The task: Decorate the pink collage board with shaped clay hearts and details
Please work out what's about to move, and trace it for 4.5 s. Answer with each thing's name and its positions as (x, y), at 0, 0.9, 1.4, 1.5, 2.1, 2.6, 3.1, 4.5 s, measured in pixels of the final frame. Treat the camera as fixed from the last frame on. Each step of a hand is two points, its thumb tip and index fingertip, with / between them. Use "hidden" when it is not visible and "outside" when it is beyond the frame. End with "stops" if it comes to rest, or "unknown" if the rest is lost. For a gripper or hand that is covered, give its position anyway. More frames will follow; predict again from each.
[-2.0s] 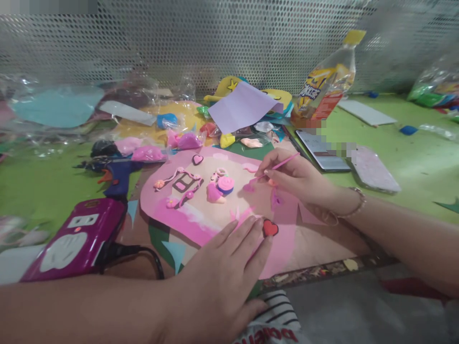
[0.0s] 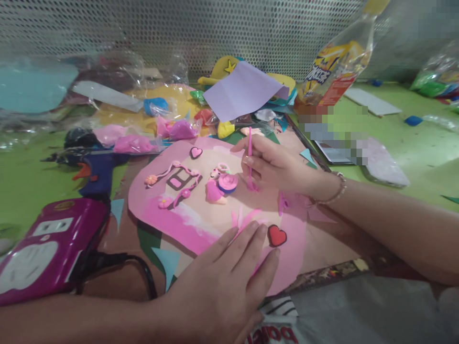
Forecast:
thin pink sculpting tool: (250, 156) (248, 154) (248, 155) (248, 155) (255, 148) (250, 155) (249, 155) (252, 151)
right hand: (243, 159)/(235, 160) (241, 157)/(241, 158) (239, 157)/(243, 156) (239, 156)/(247, 156) (247, 148)/(245, 148) (243, 157)/(236, 156) (243, 160)/(238, 159) (245, 153)/(237, 151)

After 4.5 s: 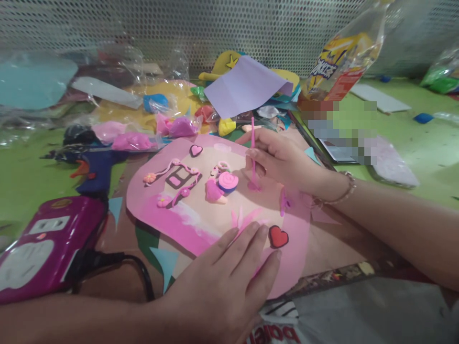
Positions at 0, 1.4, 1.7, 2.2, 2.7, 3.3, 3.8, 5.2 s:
thin pink sculpting tool: (253, 149) (249, 153) (251, 152) (251, 152) (251, 154) (242, 162) (254, 142) (253, 177)
pink collage board: (219, 206) (219, 206) (219, 206) (219, 206) (219, 206) (219, 206) (219, 206) (211, 213)
right hand: (247, 150)/(238, 149) (242, 158)/(243, 157) (244, 153)/(245, 154) (246, 156)/(235, 154) (246, 159)/(236, 154) (239, 165)/(232, 167) (249, 145)/(242, 150) (240, 184)/(239, 201)

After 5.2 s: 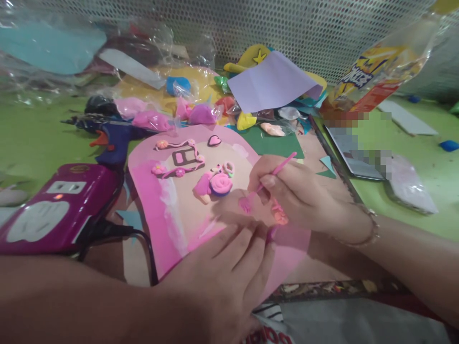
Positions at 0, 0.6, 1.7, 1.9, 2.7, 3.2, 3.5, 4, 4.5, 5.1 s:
thin pink sculpting tool: (275, 173) (261, 175) (234, 172) (239, 171) (292, 191) (289, 193) (290, 194) (292, 176) (288, 179) (285, 174)
left hand: (269, 301)/(274, 246) (269, 315)/(275, 246) (262, 313)/(275, 245) (261, 311)/(274, 245) (275, 311)/(275, 242) (274, 311)/(275, 241) (276, 310)/(275, 242) (271, 306)/(273, 242) (270, 310)/(274, 244) (268, 306)/(274, 244)
right hand: (260, 178)/(255, 195) (249, 183)/(238, 187) (230, 187)/(227, 186) (235, 184)/(234, 189) (268, 192)/(256, 200) (267, 194)/(254, 200) (266, 196)/(252, 204) (268, 183)/(261, 181) (265, 184)/(260, 184) (265, 177)/(260, 179)

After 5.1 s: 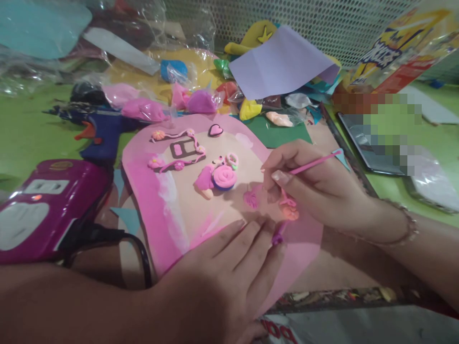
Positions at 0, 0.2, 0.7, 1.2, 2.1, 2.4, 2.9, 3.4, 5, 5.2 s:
thin pink sculpting tool: (298, 170) (301, 161) (298, 173) hidden hidden (368, 121) (308, 168) (302, 174) (312, 177) (316, 188)
pink collage board: (219, 199) (219, 199) (219, 199) (219, 199) (219, 199) (219, 199) (223, 195) (225, 195) stops
left hand: (275, 317)/(282, 247) (276, 322)/(281, 245) (274, 318)/(281, 247) outside/(284, 245) outside/(281, 252) (285, 342)/(279, 247) (282, 329)/(273, 225) (263, 313)/(267, 211) (290, 321)/(306, 291) (289, 306)/(280, 241)
right hand: (273, 174)/(268, 176) (274, 167)/(273, 168) (269, 180)/(265, 182) (373, 106)/(351, 104) (374, 112)/(371, 112) (367, 112)/(319, 142) (290, 165)/(282, 181) (295, 180)/(283, 180) (298, 183)/(285, 186) (301, 191)/(289, 199)

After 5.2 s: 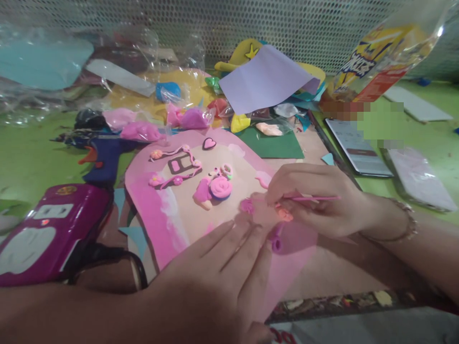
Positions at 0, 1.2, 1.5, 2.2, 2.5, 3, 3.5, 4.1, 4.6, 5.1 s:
thin pink sculpting tool: (299, 199) (299, 200) (298, 200) (297, 199) (298, 199) (296, 194) (295, 194) (291, 191) (286, 183) (292, 170)
left hand: (280, 315)/(272, 250) (260, 299)/(266, 229) (261, 296)/(263, 224) (261, 291)/(259, 226) (260, 296)/(258, 231) (259, 298)/(256, 233) (261, 299)/(256, 231) (260, 297)/(256, 232) (261, 297)/(255, 232) (259, 301)/(252, 224)
right hand: (287, 201)/(274, 210) (287, 204)/(275, 212) (285, 203)/(274, 211) (282, 203)/(273, 206) (285, 202)/(273, 207) (284, 199)/(270, 196) (279, 203)/(269, 196) (278, 200)/(268, 192) (271, 192)/(268, 181) (277, 176)/(275, 167)

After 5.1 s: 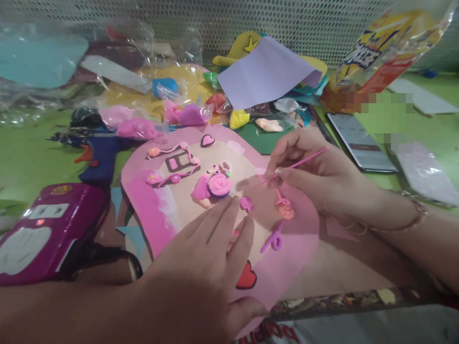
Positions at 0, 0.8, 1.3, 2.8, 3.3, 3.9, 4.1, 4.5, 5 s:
thin pink sculpting tool: (293, 166) (299, 206) (301, 210) (310, 197) (306, 199) (307, 196) (309, 194) (314, 147) hidden
left hand: (260, 300)/(252, 222) (256, 293)/(264, 222) (258, 293)/(256, 221) (262, 295)/(248, 219) (260, 292)/(247, 217) (262, 291)/(248, 217) (262, 292)/(248, 218) outside/(255, 276) outside/(249, 317)
right hand: (277, 172)/(275, 163) (280, 208)/(269, 216) (286, 207)/(273, 218) (296, 202)/(284, 207) (294, 206)/(286, 213) (293, 200)/(282, 207) (296, 200)/(283, 207) (302, 146)/(284, 153) (300, 155)/(270, 159)

